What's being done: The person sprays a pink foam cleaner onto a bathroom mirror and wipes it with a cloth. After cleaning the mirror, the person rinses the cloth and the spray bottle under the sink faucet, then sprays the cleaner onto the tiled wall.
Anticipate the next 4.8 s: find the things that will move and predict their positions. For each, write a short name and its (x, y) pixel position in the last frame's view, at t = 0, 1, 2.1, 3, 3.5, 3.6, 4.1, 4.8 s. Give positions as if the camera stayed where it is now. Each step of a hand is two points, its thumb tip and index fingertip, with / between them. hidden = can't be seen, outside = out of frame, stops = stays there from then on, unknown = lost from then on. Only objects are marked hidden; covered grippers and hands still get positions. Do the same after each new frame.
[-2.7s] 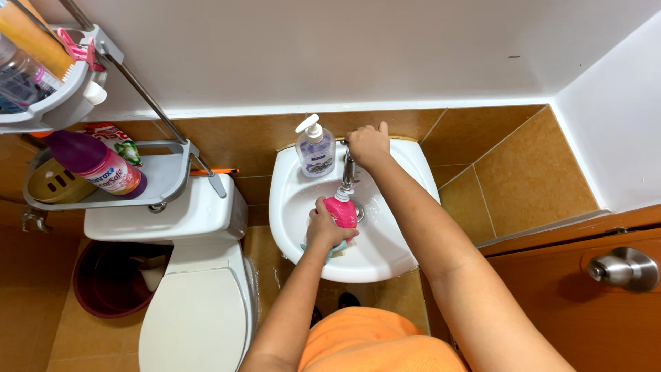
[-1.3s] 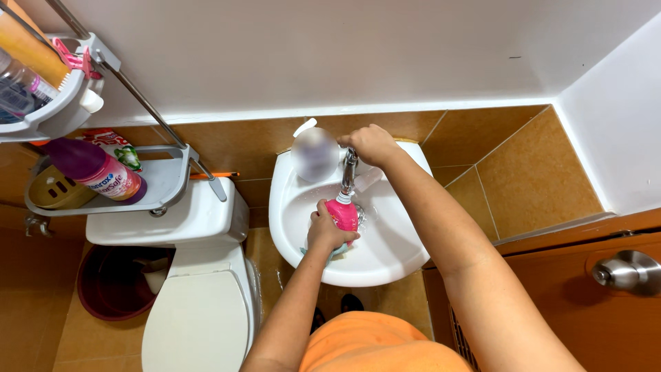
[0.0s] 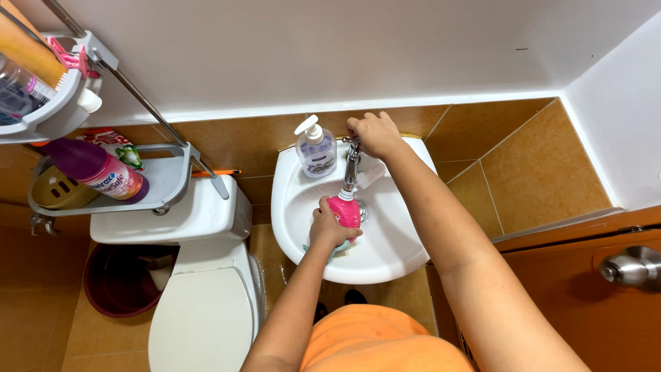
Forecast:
pink spray bottle: (345, 213) (347, 214) (384, 223) (384, 214) (377, 213) (374, 212) (376, 224) (236, 320)
translucent spray trigger head: (372, 175) (371, 176) (399, 178) (401, 179) (395, 177) (400, 182) (404, 180) (227, 241)
light blue cloth: (339, 247) (338, 249) (361, 253) (337, 251) (334, 253) (335, 252) (354, 268) (265, 354)
left hand: (360, 236)/(325, 197) (362, 239)/(328, 198) (391, 250)/(372, 199) (397, 241)/(364, 188) (392, 235)/(358, 192) (390, 230)/(357, 190) (382, 254)/(352, 198) (215, 314)/(257, 299)
right hand: (360, 144)/(354, 136) (362, 180)/(357, 182) (381, 194)/(378, 191) (405, 197)/(392, 181) (386, 192)/(384, 181) (379, 196)/(387, 181) (384, 198)/(380, 191) (230, 278)/(216, 276)

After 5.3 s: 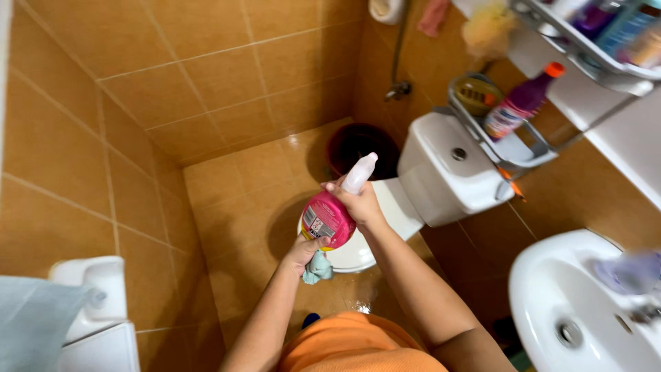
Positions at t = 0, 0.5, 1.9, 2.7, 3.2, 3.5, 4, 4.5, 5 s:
pink spray bottle: (328, 218) (256, 182) (198, 113) (191, 84) (191, 77) (184, 71) (208, 78) (195, 71) (220, 72)
translucent spray trigger head: (359, 173) (284, 136) (197, 91) (183, 67) (179, 67) (172, 66) (208, 63) (191, 62) (223, 57)
light blue cloth: (317, 268) (269, 224) (197, 123) (202, 133) (202, 121) (203, 122) (199, 120) (200, 120) (207, 117)
left hand: (328, 239)/(328, 221) (274, 199)/(237, 188) (197, 97)/(199, 96) (191, 115)/(193, 117) (190, 105)/(195, 108) (191, 106)/(196, 108) (186, 105)/(190, 107) (188, 104)/(192, 107) (197, 100)/(201, 103)
right hand: (330, 187)/(335, 188) (259, 145)/(266, 139) (189, 102)/(187, 81) (179, 72)/(178, 62) (180, 72)/(175, 63) (173, 70)/(166, 61) (202, 67)/(202, 61) (190, 66)/(186, 53) (219, 62)/(218, 51)

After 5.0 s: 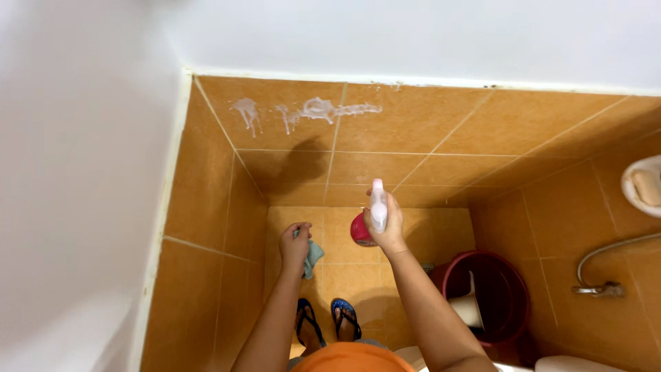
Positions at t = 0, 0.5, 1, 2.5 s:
pink spray bottle: (364, 229) (373, 236) (400, 233) (503, 250)
translucent spray trigger head: (378, 206) (393, 214) (425, 209) (538, 231)
light blue cloth: (312, 257) (313, 253) (339, 248) (447, 253)
left hand: (308, 224)/(310, 227) (310, 220)/(313, 224) (338, 215)/(340, 221) (452, 221)/(453, 226)
right hand: (368, 210)/(374, 194) (381, 213)/(387, 204) (410, 210)/(417, 202) (520, 228)/(528, 223)

